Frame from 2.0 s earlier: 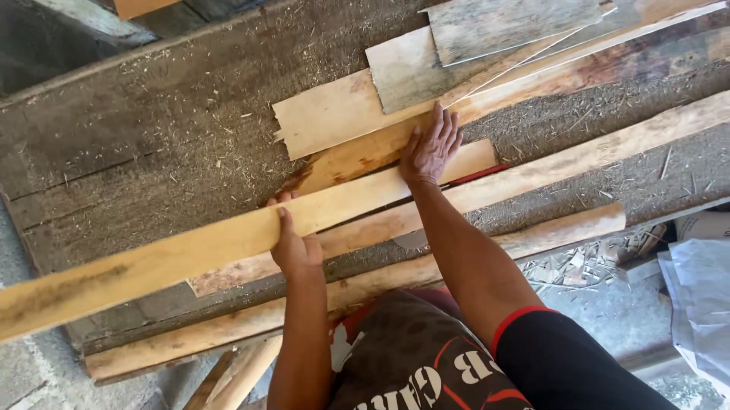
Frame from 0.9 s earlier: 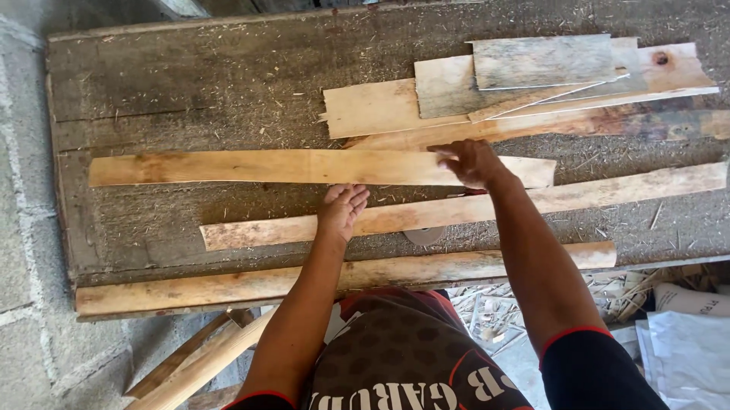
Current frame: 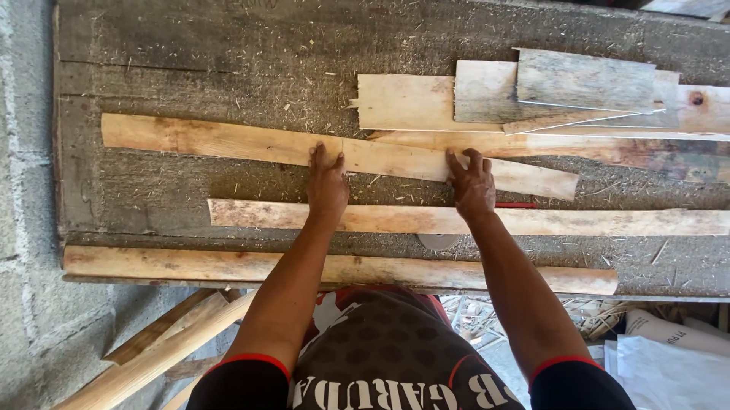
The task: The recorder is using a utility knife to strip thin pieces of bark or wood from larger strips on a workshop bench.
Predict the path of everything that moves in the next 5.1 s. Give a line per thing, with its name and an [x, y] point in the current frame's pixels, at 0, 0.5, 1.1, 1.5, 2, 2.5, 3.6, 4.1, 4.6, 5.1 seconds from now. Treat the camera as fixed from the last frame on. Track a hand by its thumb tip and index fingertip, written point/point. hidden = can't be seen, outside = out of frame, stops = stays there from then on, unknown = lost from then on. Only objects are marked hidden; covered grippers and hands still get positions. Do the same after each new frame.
long golden wood veneer strip: [340, 154] [332, 150] [333, 151] [344, 160] [339, 156] [327, 155] [334, 155] [352, 149] stops
red utility knife: [508, 205] [508, 205] [508, 205] [508, 205] [508, 205] [508, 205] [504, 206] [507, 205] [530, 177] [483, 169]
left hand: [338, 176]/[342, 155] [333, 173]/[337, 149] [332, 169]/[331, 162] [338, 156]/[341, 145] [335, 165]/[339, 138] [326, 161]/[338, 137] [364, 170]/[358, 137] [455, 170]/[460, 149] [450, 165]/[459, 151] [442, 167]/[454, 152]
right hand: [448, 181]/[447, 151] [462, 183]/[456, 152] [467, 210]/[467, 190] [470, 246]/[471, 200] [470, 239]/[468, 200] [464, 220]/[474, 192] [517, 203]/[505, 197] [520, 197]/[506, 188] [532, 185]/[529, 180] [480, 190]/[487, 161]

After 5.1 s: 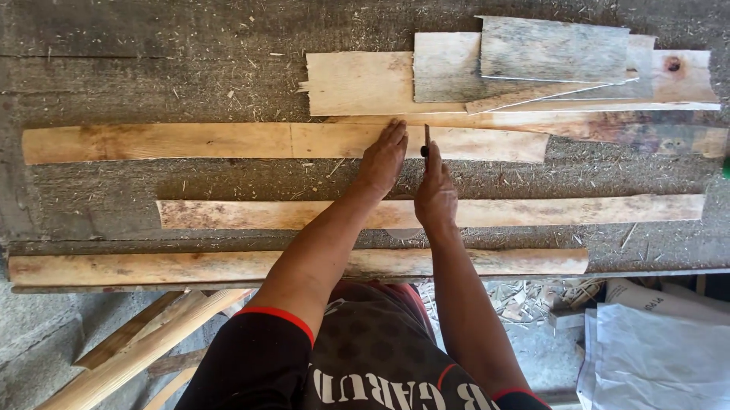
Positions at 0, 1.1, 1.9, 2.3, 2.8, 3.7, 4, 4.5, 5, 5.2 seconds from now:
red utility knife: [428, 153] [417, 150] [414, 165] [414, 172] [419, 163] [413, 148] [413, 149] [412, 145] [409, 158] [410, 178]
right hand: [430, 173]/[435, 142] [427, 176]/[420, 143] [424, 191]/[416, 162] [426, 201]/[418, 167] [425, 180]/[425, 157] [422, 168]/[419, 140] [422, 175]/[421, 140] [421, 165]/[412, 138] [421, 175]/[412, 150] [422, 192]/[411, 172]

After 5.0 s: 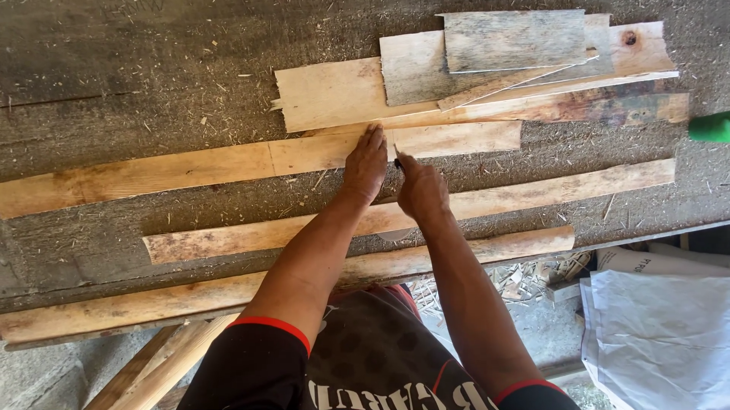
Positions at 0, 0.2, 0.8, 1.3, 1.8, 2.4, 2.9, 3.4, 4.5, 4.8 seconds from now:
long golden wood veneer strip: [263, 158] [263, 158] [263, 158] [263, 158] [263, 158] [263, 158] [263, 158] [271, 161] [275, 161] [247, 165]
red utility knife: [399, 164] [402, 183] [398, 151] [396, 149] [396, 154] [412, 190] [438, 204] stops
short pale veneer offcut: hidden hidden hidden hidden hidden hidden hidden hidden [478, 154] [429, 172]
left hand: [382, 148]/[381, 134] [376, 148]/[381, 132] [380, 147]/[380, 135] [381, 147]/[381, 134] [382, 148]/[381, 133] [381, 144]/[385, 136] [380, 155]/[388, 141] [374, 163]/[389, 136] [379, 165]/[390, 138] [376, 170]/[388, 132]
right hand: [413, 180]/[400, 156] [416, 196]/[402, 177] [405, 163]/[404, 145] [409, 172]/[400, 144] [406, 168]/[396, 149] [421, 202]/[424, 182] [498, 160]/[521, 139] [521, 133]/[527, 136] [538, 158]/[542, 166] [423, 206]/[424, 198]

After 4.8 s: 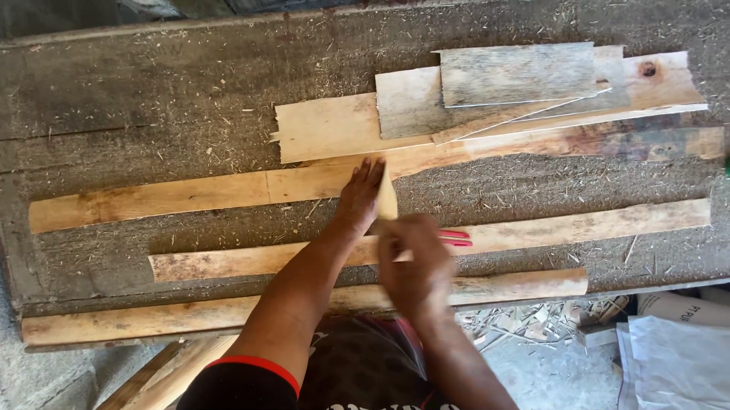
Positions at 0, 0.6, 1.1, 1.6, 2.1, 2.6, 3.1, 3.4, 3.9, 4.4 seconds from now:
long golden wood veneer strip: [240, 189] [211, 194] [206, 193] [210, 199] [218, 194] [218, 194] [225, 193] [223, 183] stops
short pale veneer offcut: [388, 199] [477, 180] [642, 257] [516, 329] hidden hidden hidden hidden hidden hidden
left hand: [371, 197]/[383, 160] [375, 184]/[384, 166] [369, 184]/[389, 163] [370, 188]/[390, 171] [344, 231]/[343, 205] [272, 273]/[257, 256] [232, 281]/[213, 266] [217, 215]/[184, 199] [227, 209]/[194, 192] [210, 208]/[195, 194]
right hand: [382, 232]/[380, 224] [555, 181]/[553, 186] [598, 316]/[597, 311] [501, 353]/[497, 346] [563, 327]/[569, 339] [425, 214]/[425, 198] [373, 203]/[356, 172] [369, 194]/[353, 165] [368, 192]/[354, 163] [367, 193]/[353, 156]

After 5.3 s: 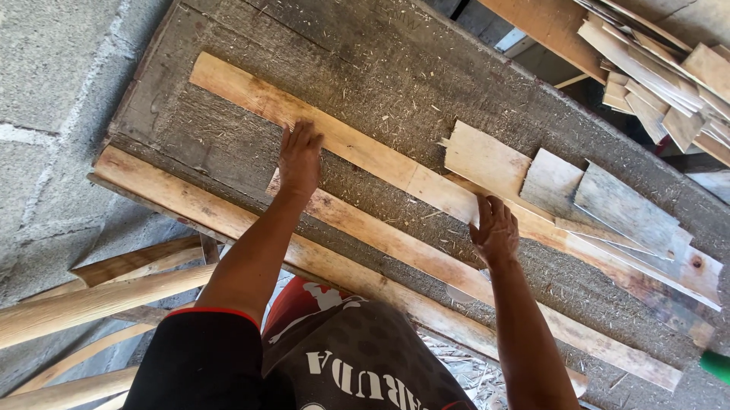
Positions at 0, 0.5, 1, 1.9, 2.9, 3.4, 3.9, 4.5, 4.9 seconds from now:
long golden wood veneer strip: [348, 142] [343, 146] [344, 147] [417, 191] [424, 184] [422, 185] [424, 177] [418, 183] [407, 188]
left hand: [314, 153]/[319, 136] [309, 135]/[323, 119] [310, 132]/[319, 118] [301, 116]/[316, 107] [311, 111]/[321, 107] [304, 115]/[315, 108] [320, 120]/[326, 110] [297, 110]/[307, 104] [281, 107]/[276, 111]
right hand: [470, 225]/[481, 195] [465, 222]/[477, 197] [399, 181]/[410, 156] [450, 192]/[454, 184] [414, 153]/[418, 142] [415, 153]/[418, 141] [415, 154]/[417, 139] [416, 152]/[416, 141] [462, 189]/[458, 183]

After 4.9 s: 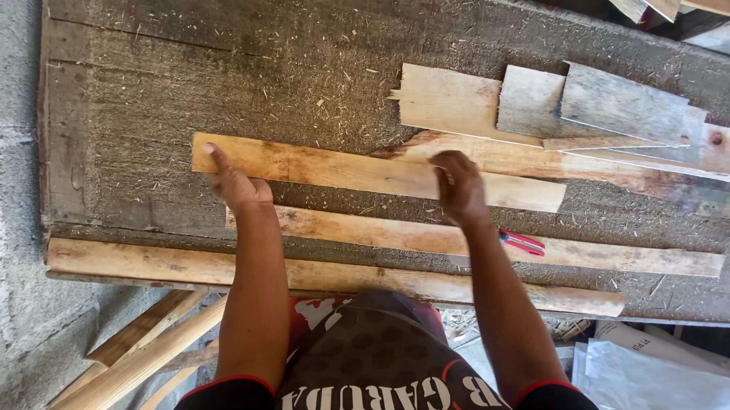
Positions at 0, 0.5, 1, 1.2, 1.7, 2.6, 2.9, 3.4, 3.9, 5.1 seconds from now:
long golden wood veneer strip: [382, 175] [390, 175] [389, 176] [390, 177] [382, 178] [381, 168] [379, 165] [378, 164] [379, 160] [678, 182]
left hand: [208, 148]/[210, 147] [293, 162]/[231, 148] [299, 164]/[237, 147] [296, 165]/[235, 144] [307, 181]/[299, 142] [324, 183]/[301, 166] [328, 180]/[324, 142] [324, 176]/[312, 137] [324, 174]/[297, 133] [360, 226]/[364, 226]
right hand: [437, 168]/[431, 163] [492, 216]/[497, 174] [488, 215]/[494, 179] [495, 216]/[506, 179] [489, 213]/[498, 180] [493, 197]/[490, 185] [432, 199]/[437, 159] [453, 180]/[436, 156] [426, 187]/[423, 159] outside

